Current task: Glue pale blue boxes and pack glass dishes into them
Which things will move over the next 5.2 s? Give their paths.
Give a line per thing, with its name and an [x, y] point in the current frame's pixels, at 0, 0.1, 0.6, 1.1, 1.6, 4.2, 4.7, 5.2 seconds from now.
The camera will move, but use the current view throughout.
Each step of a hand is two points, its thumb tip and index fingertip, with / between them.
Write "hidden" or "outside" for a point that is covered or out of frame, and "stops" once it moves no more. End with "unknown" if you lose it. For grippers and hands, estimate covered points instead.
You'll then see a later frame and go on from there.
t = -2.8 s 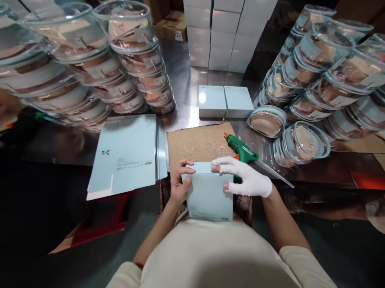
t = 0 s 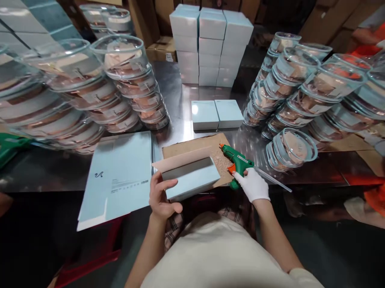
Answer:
green hot glue gun: [238, 162] [237, 163] [270, 159] [225, 178] [236, 159] stops
pale blue box: [188, 174] [188, 173] [208, 184] [209, 193] [207, 190] hidden [184, 112] [186, 109]
left hand: [182, 204]/[175, 182] [185, 196]/[174, 181] [199, 183]/[192, 174] [206, 185]/[199, 177] [196, 187]/[189, 179] unknown
right hand: [236, 170]/[243, 172] [236, 172]/[245, 170] [251, 178]/[251, 186] [221, 189]/[227, 190] [238, 159]/[234, 169] [219, 127]/[221, 115] [226, 128]/[228, 117] [225, 128]/[229, 117]

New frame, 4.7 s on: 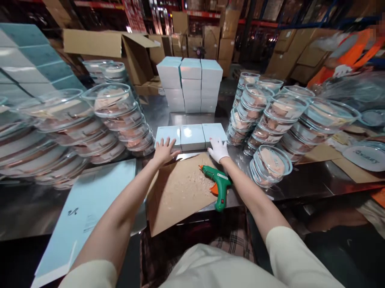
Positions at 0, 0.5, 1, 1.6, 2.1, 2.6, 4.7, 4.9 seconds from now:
pale blue box: [87, 212] [87, 212] [121, 220] [174, 233] [181, 247] [193, 220] [191, 220] [188, 223]
right hand: [209, 148]/[210, 138] [208, 148]/[211, 137] [212, 198]/[204, 195] [197, 217]/[194, 212] [217, 214]/[215, 217] [214, 219]/[207, 198] unknown

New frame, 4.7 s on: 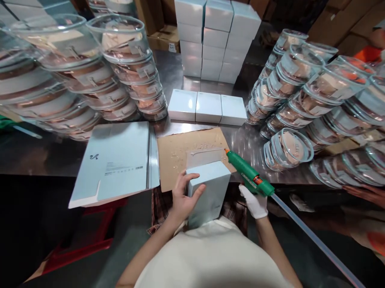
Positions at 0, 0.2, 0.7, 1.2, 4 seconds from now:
pale blue box: [208, 189] [204, 191] [209, 192] [205, 197] [193, 160]
round glass dish: [292, 146] [292, 146] [292, 146] [292, 146] [192, 160]
left hand: [201, 184]/[198, 178] [196, 185]/[192, 178] [197, 188]/[191, 179] [187, 184]/[186, 183] [180, 186]/[180, 167]

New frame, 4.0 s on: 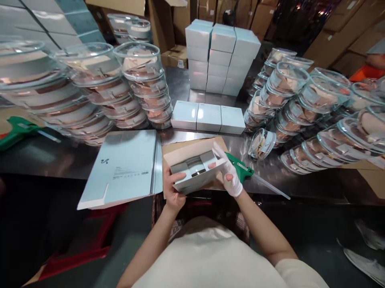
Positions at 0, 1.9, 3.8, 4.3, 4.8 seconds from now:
green hot glue gun: [241, 168] [237, 182] [229, 167] stops
pale blue box: [196, 168] [207, 191] hidden hidden [236, 112]
pale blue box: [122, 167] [122, 167] [122, 167] [124, 165] [117, 160]
left hand: [182, 193]/[183, 174] [205, 188]/[201, 181] [173, 173]/[147, 153] [123, 152]/[97, 155] [117, 150]/[84, 151]
right hand: [223, 173]/[211, 166] [231, 192]/[234, 192] unknown

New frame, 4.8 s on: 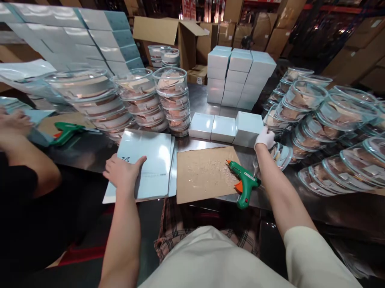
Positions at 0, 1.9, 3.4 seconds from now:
green hot glue gun: [244, 179] [244, 179] [249, 197]
pale blue box: [141, 164] [223, 205] [220, 206]
left hand: [143, 155]/[119, 154] [214, 227]/[208, 209] [216, 200]/[212, 192]
right hand: [268, 129]/[265, 131] [243, 196]/[245, 186] [240, 208]/[244, 211]

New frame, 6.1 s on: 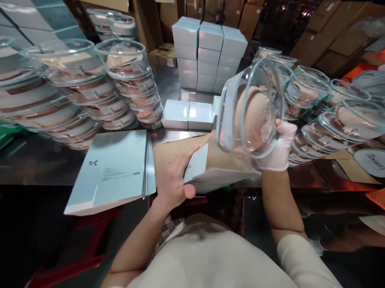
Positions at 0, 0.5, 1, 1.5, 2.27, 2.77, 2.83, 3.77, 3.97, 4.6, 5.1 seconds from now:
green hot glue gun: hidden [229, 181] [229, 181] [231, 163] [217, 179] [234, 162] [230, 161] [218, 159] stops
pale blue box: [211, 168] [203, 165] [192, 167] [188, 168] [204, 190] [197, 184] [198, 185] [202, 190] [193, 183] [199, 104] [201, 104]
pale blue box: [111, 170] [111, 170] [111, 170] [111, 170] [111, 170] [111, 170] [111, 170] [111, 170] [111, 170] [111, 170] [121, 166]
left hand: [189, 189]/[196, 147] [179, 191]/[177, 165] [183, 188]/[180, 175] [184, 187]/[174, 177] [203, 181]/[198, 174] [190, 181]/[185, 175] [190, 181]/[184, 175] [196, 183]/[192, 181] [178, 169]/[172, 170] [142, 165]/[127, 154] [113, 158]/[95, 163]

